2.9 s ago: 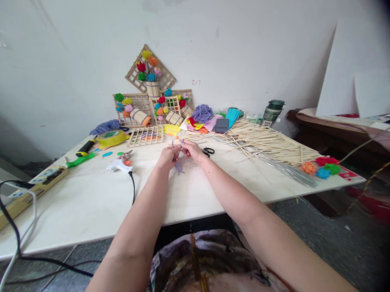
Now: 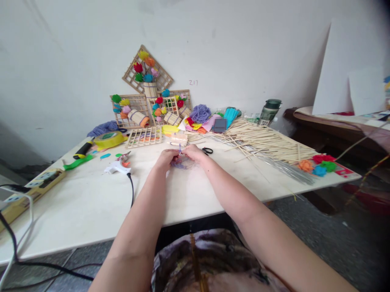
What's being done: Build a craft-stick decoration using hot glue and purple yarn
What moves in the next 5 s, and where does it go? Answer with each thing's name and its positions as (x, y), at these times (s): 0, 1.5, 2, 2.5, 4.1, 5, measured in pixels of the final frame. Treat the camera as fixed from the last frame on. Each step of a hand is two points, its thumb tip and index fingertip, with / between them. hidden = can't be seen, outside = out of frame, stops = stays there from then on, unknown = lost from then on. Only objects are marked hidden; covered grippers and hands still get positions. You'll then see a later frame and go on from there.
left hand: (181, 153)/(181, 153) (172, 156)/(169, 153) (182, 153)/(184, 156) (182, 154)/(182, 156) (181, 153)/(180, 155) (180, 154)/(178, 155)
right hand: (181, 153)/(183, 154) (183, 155)/(183, 157) (183, 154)/(182, 157) (184, 157)/(184, 159) (180, 156)/(182, 158) (186, 145)/(192, 151)

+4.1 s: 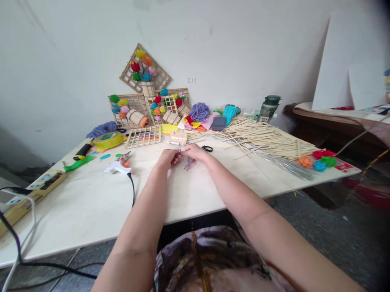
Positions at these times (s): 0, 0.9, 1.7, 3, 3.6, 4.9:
left hand: (180, 152)/(180, 154) (180, 153)/(177, 154) (180, 153)/(178, 155) (180, 159)/(178, 161) (182, 161)/(181, 163) (182, 154)/(182, 155)
right hand: (180, 155)/(181, 157) (185, 144)/(192, 150) (184, 148)/(181, 148) (180, 154)/(180, 156) (181, 153)/(181, 153) (181, 152)/(182, 153)

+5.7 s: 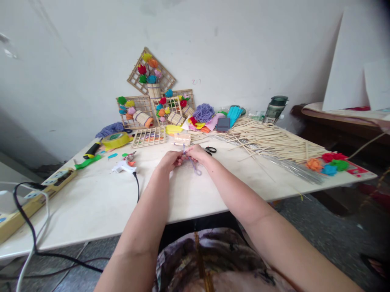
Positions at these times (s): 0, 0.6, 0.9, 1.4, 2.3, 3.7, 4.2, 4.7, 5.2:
left hand: (184, 153)/(185, 155) (186, 155)/(184, 156) (187, 155)/(183, 156) (187, 153)/(183, 155) (185, 151)/(180, 154) (186, 152)/(182, 155) (185, 153)/(183, 155) (184, 156)/(183, 157) (187, 160)/(185, 163)
right hand: (185, 156)/(184, 157) (186, 156)/(185, 157) (187, 156)/(185, 156) (188, 155)/(184, 155) (202, 145)/(203, 142) (184, 153)/(185, 157) (183, 152)/(185, 155) unknown

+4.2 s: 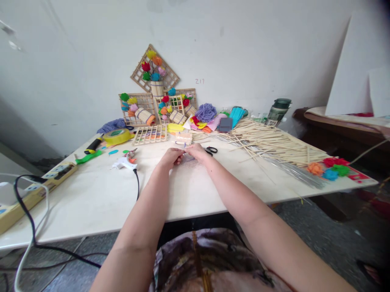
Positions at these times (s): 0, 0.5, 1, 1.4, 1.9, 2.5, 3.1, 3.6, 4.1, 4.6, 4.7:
left hand: (186, 152)/(184, 154) (185, 155)/(184, 156) (187, 159)/(186, 162) (198, 169)/(197, 173) (186, 155)/(186, 152) stops

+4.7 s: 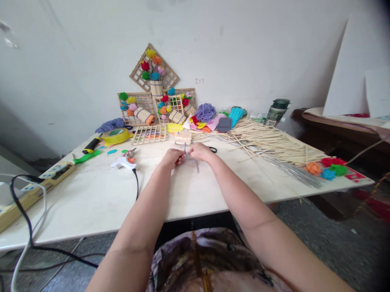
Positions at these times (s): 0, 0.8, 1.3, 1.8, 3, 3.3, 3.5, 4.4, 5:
left hand: (188, 153)/(184, 154) (188, 153)/(184, 155) (188, 152)/(184, 155) (186, 154)/(186, 154) (192, 165)/(189, 168) (190, 162)/(187, 169) (182, 149)/(180, 154) (185, 156)/(187, 154) (187, 157)/(187, 157)
right hand: (191, 156)/(189, 156) (194, 146)/(193, 149) (188, 153)/(186, 155) (186, 153)/(187, 155) (185, 152)/(185, 152) (185, 152)/(186, 152) (185, 152)/(186, 153) (185, 153)/(185, 154) (186, 156)/(189, 155)

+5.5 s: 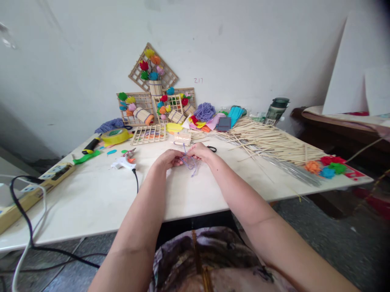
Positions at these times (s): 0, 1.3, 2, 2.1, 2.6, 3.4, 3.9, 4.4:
right hand: (187, 156)/(188, 155) (189, 157)/(183, 156) (190, 156)/(191, 161) (192, 153)/(195, 160) (191, 148)/(196, 155) (187, 160)/(186, 161) (186, 164)/(187, 164) (195, 149)/(195, 151)

